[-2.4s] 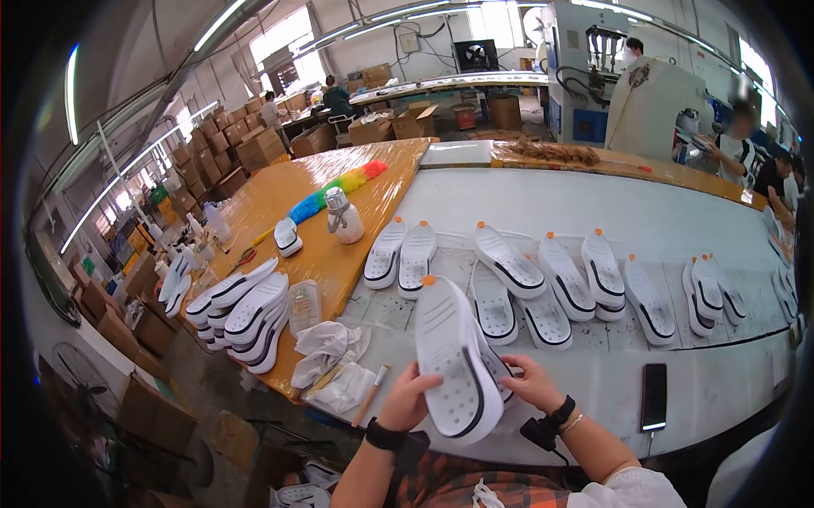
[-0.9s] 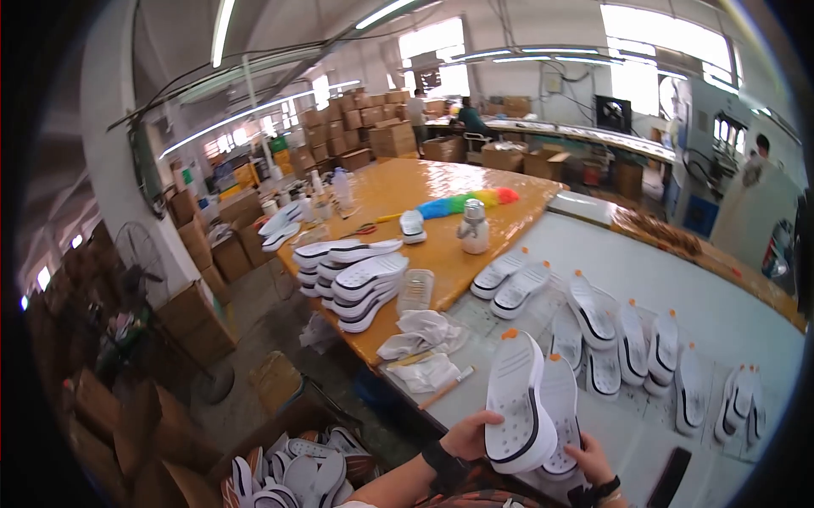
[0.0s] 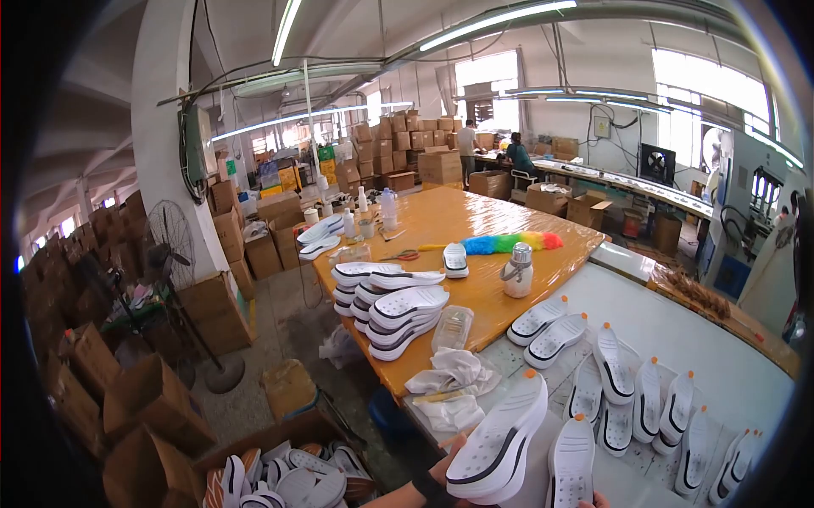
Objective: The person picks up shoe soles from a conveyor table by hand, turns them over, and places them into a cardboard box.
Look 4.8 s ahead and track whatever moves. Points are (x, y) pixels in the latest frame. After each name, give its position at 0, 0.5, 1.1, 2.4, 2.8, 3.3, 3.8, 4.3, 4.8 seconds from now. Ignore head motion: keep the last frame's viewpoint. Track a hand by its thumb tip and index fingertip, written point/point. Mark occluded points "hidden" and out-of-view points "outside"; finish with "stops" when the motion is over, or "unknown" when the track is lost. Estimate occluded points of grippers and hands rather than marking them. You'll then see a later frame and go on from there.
white shoe soles with black stripe: (499, 444) (489, 449) (461, 279) stops
stack of white shoe soles: (571, 467) (569, 466) (574, 471) (550, 452) (548, 461) (539, 458) (584, 467) (572, 499) (565, 475)
left hand: (459, 435)/(492, 435) (456, 421)/(499, 428) (510, 423)/(524, 426) (526, 476)/(532, 465) (521, 463)/(534, 461) (513, 465)/(516, 454) (559, 482)/(555, 451) outside/(538, 481) (513, 470)/(538, 459)
right hand: (583, 502)/(583, 494) (582, 499)/(583, 492) (580, 500)/(581, 488) (610, 378)/(613, 386) (614, 414)/(615, 417) (624, 408)/(612, 404) (612, 500)/(603, 475) outside outside/(576, 481)

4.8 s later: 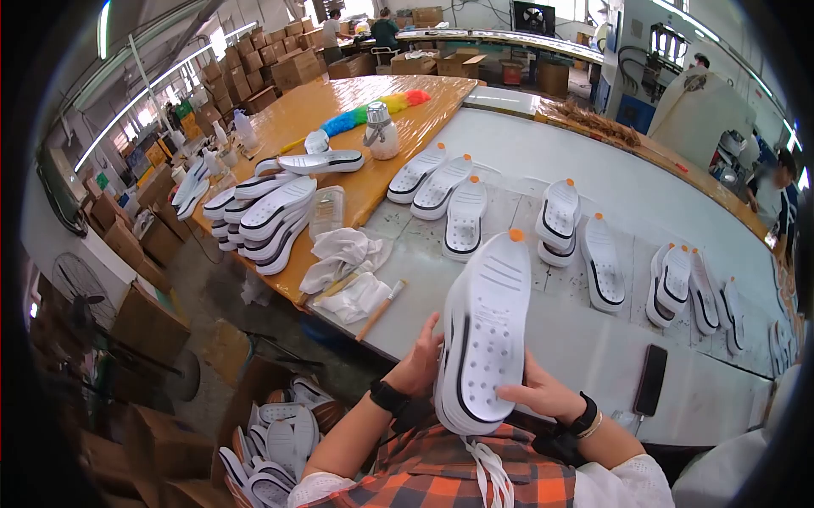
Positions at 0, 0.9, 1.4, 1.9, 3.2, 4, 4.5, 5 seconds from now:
stack of white shoe soles: (486, 333) (460, 338) (450, 360) (445, 359) (442, 321) (323, 348) (258, 404) (267, 401)
left hand: (417, 343)/(453, 320) (365, 338)/(425, 327) (418, 344)/(448, 346) (422, 352)/(446, 353) (409, 335)/(438, 327) (303, 409)/(323, 388) (241, 411)/(256, 397) (262, 430)/(274, 418)
right hand: (501, 389)/(504, 336) (517, 390)/(500, 351) (548, 397)/(522, 349) (523, 403)/(502, 351) (489, 319)/(479, 304) (429, 378)/(413, 358) (442, 380)/(434, 372) (436, 380)/(430, 375)

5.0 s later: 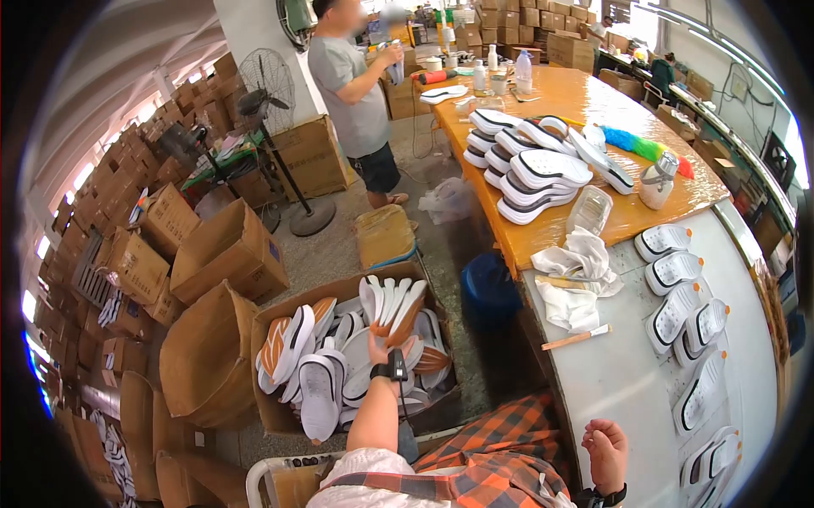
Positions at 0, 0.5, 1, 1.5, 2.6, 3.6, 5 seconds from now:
stack of white shoe soles: (702, 330) (702, 330) (692, 327) (688, 338) (671, 363) (633, 376) (620, 407)
left hand: (371, 330)/(389, 327) (532, 281)/(548, 281) (662, 307)/(654, 314) (664, 339)/(658, 326) (655, 370)/(658, 366) (611, 381)/(618, 391) (591, 399)/(599, 396)
right hand: (597, 433)/(596, 424) (672, 422)/(671, 410) (701, 346)/(697, 346) (707, 379)/(701, 366) (694, 394)/(691, 386) (645, 424)/(644, 404) (639, 462)/(649, 431)

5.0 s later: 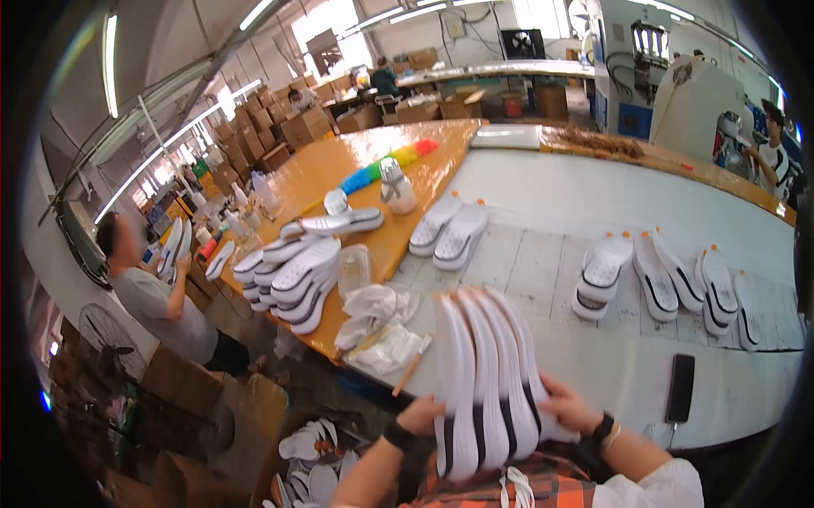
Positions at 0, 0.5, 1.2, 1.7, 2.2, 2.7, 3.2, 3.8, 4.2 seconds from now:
stack of white shoe soles: (487, 381) (475, 356) (463, 358) (330, 413) (286, 474) stops
stack of white shoe soles: (448, 230) (448, 230) (448, 230) (448, 230) (448, 230) (448, 230) (448, 230) (454, 234) (492, 264)
stack of white shoe soles: (602, 274) (602, 274) (602, 274) (602, 274) (602, 274) (602, 274) (602, 274) (560, 263) (563, 265)
left hand: (450, 403)/(462, 390) (425, 327)/(454, 326) (436, 354)/(484, 349) (337, 462)/(352, 443) (299, 493)/(301, 483) (294, 412)/(297, 402) (436, 252)/(414, 250) (450, 255)/(437, 251) (475, 285)/(464, 281)
right hand: (539, 403)/(529, 372) (549, 348)/(520, 329) (519, 352)/(505, 346) (463, 428)/(449, 411) (510, 399)/(502, 393) (522, 381)/(516, 378) (602, 290)/(597, 283) (563, 279)/(560, 280) (572, 283)/(559, 278)

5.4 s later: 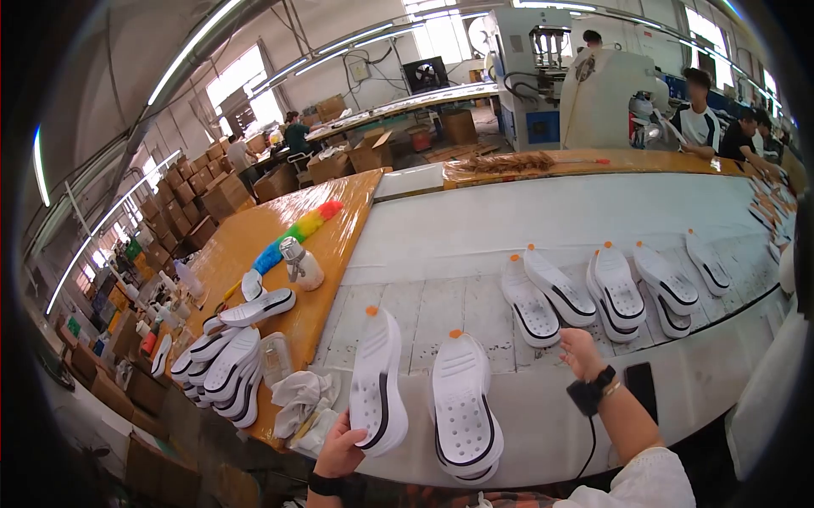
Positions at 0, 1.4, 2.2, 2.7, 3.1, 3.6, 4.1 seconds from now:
stack of white shoe soles: (378, 384) (402, 463) (363, 466) (383, 485) outside outside outside
left hand: (364, 432)/(365, 404) (388, 458)/(411, 442) (353, 444)/(357, 426) (378, 466)/(427, 456) outside/(358, 490) outside outside
right hand: (561, 331)/(558, 331) (472, 484)/(461, 423) (469, 446)/(434, 433) (453, 456)/(451, 414) (416, 500)/(404, 464) (425, 482)/(416, 478) (436, 473)/(428, 467)

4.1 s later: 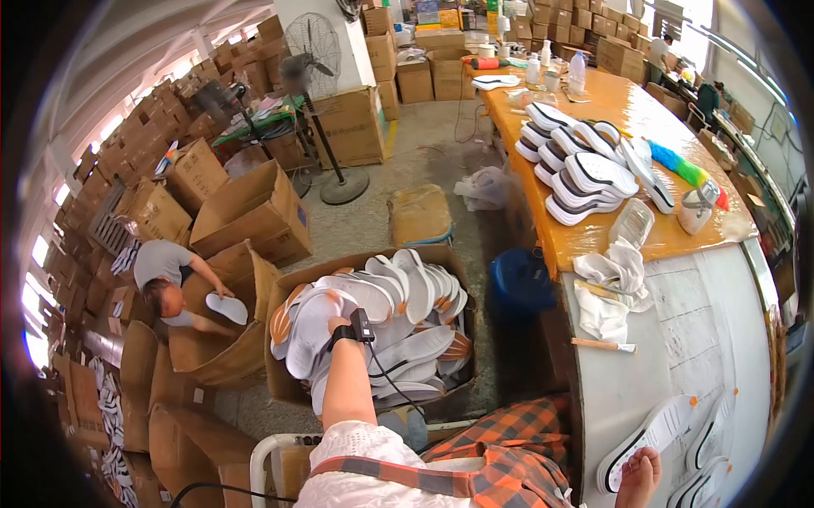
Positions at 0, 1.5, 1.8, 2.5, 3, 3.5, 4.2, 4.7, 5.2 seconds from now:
stack of white shoe soles: (324, 324) (488, 337) (488, 337) (488, 337) hidden hidden hidden hidden hidden
stack of white shoe soles: (649, 441) (677, 438) (679, 443) (684, 451) (671, 436) (649, 455) (665, 459) (676, 454) (677, 428)
left hand: (333, 314)/(346, 315) (662, 441)/(666, 412) (649, 459)/(656, 425) (665, 423)/(657, 426) (677, 418)/(677, 413) (622, 416)/(630, 431) (631, 427)/(639, 428) (648, 444)/(659, 430) (583, 368)/(598, 363)
right hand: (644, 461)/(643, 450) (691, 490)/(690, 482) (699, 433)/(697, 436) (686, 494)/(681, 484) (649, 463)/(641, 455) unknown

